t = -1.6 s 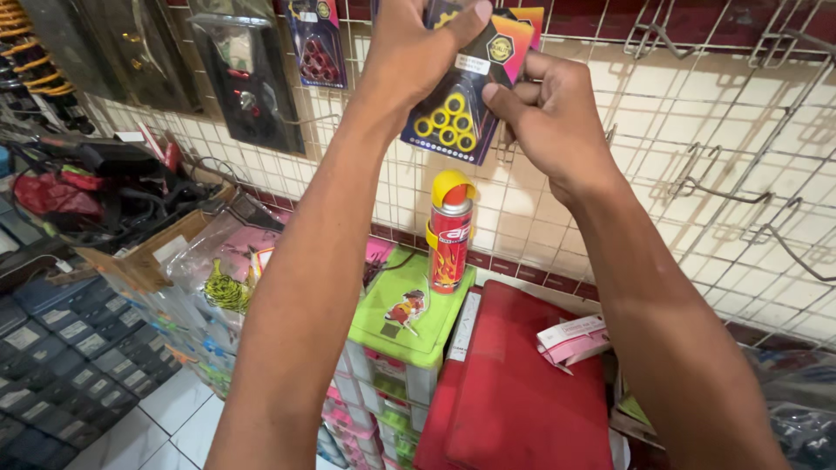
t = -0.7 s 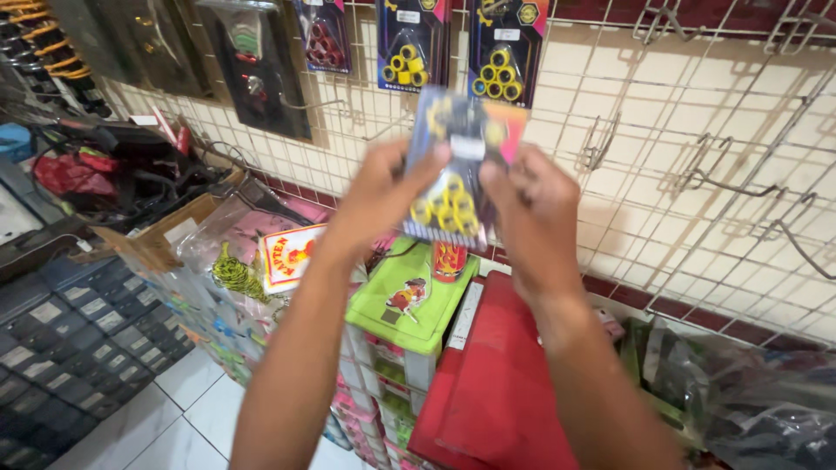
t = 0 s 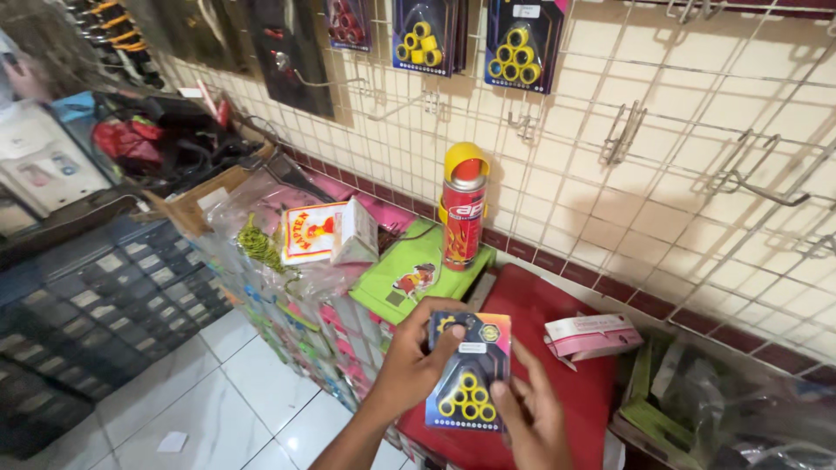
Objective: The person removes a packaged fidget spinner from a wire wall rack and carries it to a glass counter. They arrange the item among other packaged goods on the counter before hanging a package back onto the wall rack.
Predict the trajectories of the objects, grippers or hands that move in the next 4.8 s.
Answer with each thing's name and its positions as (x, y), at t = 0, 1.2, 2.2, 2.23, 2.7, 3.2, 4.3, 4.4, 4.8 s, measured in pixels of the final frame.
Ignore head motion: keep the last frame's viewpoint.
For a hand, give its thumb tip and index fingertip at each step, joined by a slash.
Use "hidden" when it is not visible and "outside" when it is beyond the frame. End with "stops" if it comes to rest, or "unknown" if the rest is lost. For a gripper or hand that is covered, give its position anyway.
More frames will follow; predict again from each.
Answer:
blister pack of yellow rings: (469, 372) outside hidden hidden hidden hidden hidden hidden hidden
left hand: (462, 328)/(463, 312) outside unknown
right hand: (499, 388)/(511, 348) outside unknown

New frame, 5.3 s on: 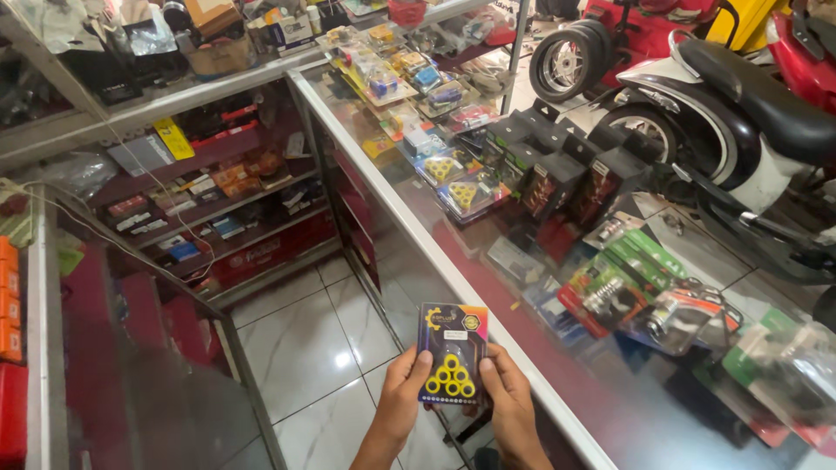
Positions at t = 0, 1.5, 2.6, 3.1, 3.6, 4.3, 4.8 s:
blister pack of yellow rings: (452, 354) (456, 256) (505, 248) (510, 248) (497, 259) stops
left hand: (427, 350)/(447, 355) (394, 238)/(401, 234) (448, 217)/(460, 219) (451, 209)/(455, 215) (464, 184)/(474, 188) (484, 187)/(488, 194) (470, 183)/(483, 175)
right hand: (489, 359)/(470, 348) (451, 235)/(451, 225) (497, 217)/(497, 211) (498, 211)/(498, 205) (500, 234)/(498, 230) (497, 205)/(490, 202) (485, 228)/(495, 221)

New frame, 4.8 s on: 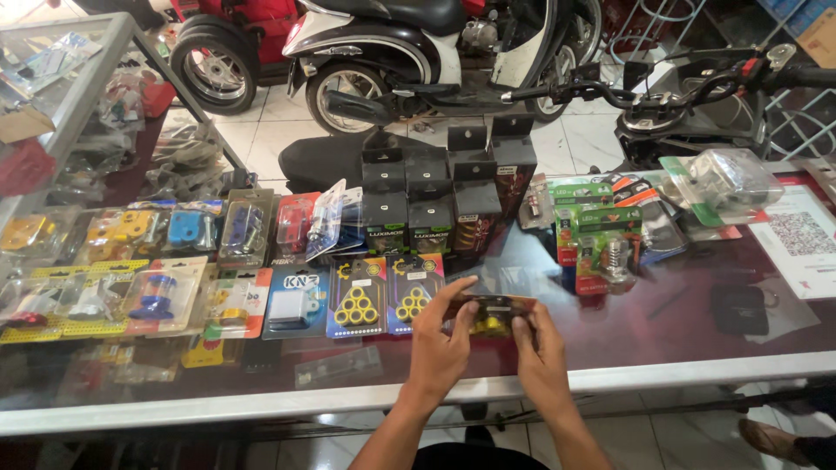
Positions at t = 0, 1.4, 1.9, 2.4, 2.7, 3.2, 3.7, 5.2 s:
blister pack of yellow rings: (491, 313) (469, 290) (471, 285) (469, 287) (472, 286) stops
green LED bulb pack: (606, 252) (606, 252) (606, 252) (606, 252) (606, 252) (606, 252) (630, 245) outside
left hand: (474, 304)/(475, 283) (419, 334)/(431, 299) (382, 341)/(372, 297) (359, 340)/(361, 303) (377, 345)/(366, 300) (466, 315)/(466, 284) (592, 269)/(574, 238) (674, 252)/(671, 181)
right hand: (516, 316)/(509, 298) (468, 330)/(470, 283) (419, 346)/(413, 298) (409, 336)/(397, 303) (430, 333)/(429, 292) (601, 282)/(638, 251) (621, 282)/(650, 249) (673, 208)/(680, 214)

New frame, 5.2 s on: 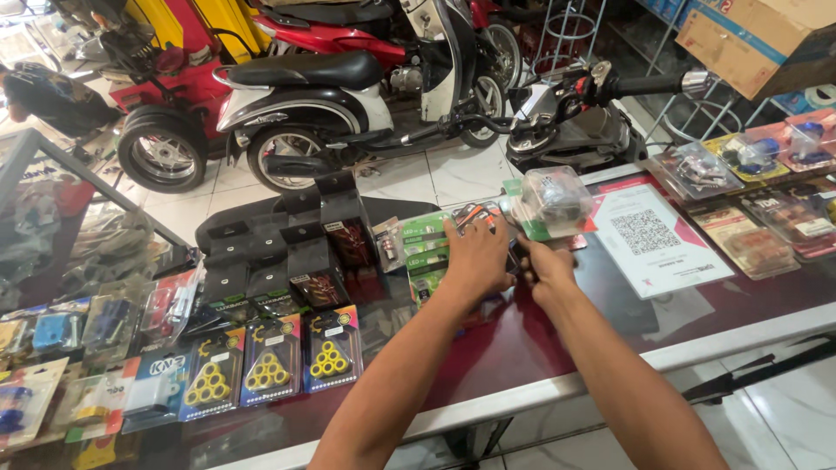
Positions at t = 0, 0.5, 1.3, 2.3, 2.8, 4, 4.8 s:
orange and black LED bulb pack: (509, 251) (514, 253) (506, 247) (516, 252) (495, 253) (488, 247) (488, 247)
left hand: (511, 283)/(494, 216) (511, 277)/(504, 229) (502, 291)/(490, 194) (512, 271)/(519, 193) (482, 273)/(456, 215) (453, 327)/(408, 286) (415, 274)/(384, 258)
right hand: (519, 236)/(527, 241) (524, 247)/(532, 256) (524, 253)/(530, 260) (528, 268)/(528, 266) (529, 275)/(528, 271) (473, 313)/(478, 290) (407, 201)/(407, 194)

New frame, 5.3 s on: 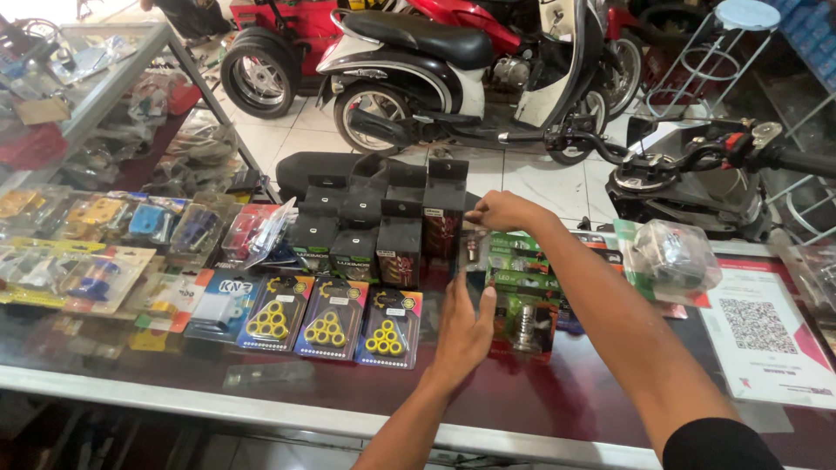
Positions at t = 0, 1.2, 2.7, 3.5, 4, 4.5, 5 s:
left hand: (489, 291)/(463, 268) (504, 297)/(480, 270) (529, 339)/(475, 283) (539, 373)/(495, 297) (520, 330)/(478, 289) stops
right hand: (467, 218)/(475, 219) (471, 227)/(473, 225) (588, 336)/(589, 294) (590, 335)/(585, 304) (535, 359)/(561, 316) (532, 360)/(552, 313) (581, 345)/(598, 309)

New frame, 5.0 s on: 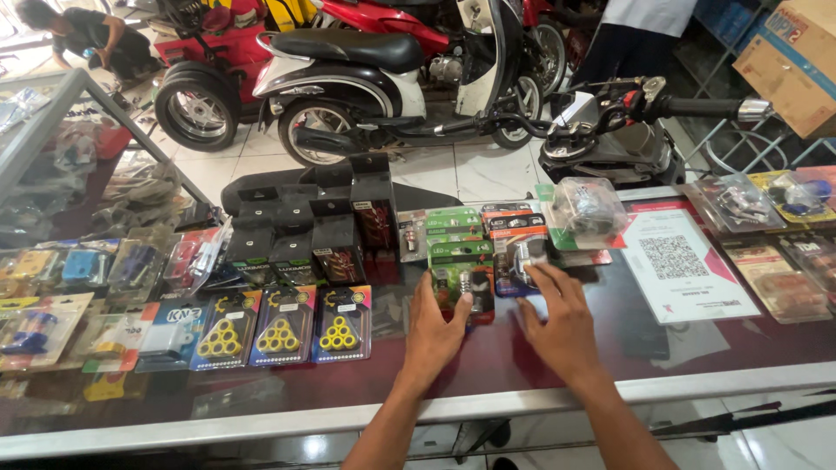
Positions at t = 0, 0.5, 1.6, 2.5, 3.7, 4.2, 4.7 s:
green LED bulb pack: (464, 287) (465, 289) (492, 283) (492, 283) hidden hidden hidden
orange and black LED bulb pack: (520, 260) (524, 257) (565, 259) (565, 259) hidden hidden hidden
left hand: (467, 295)/(426, 269) (470, 295)/(427, 270) (508, 273)/(464, 239) (720, 407)/(724, 353) outside outside outside
right hand: (518, 301)/(527, 265) (520, 306)/(523, 272) (564, 226)/(582, 184) (734, 429)/(768, 399) outside outside outside

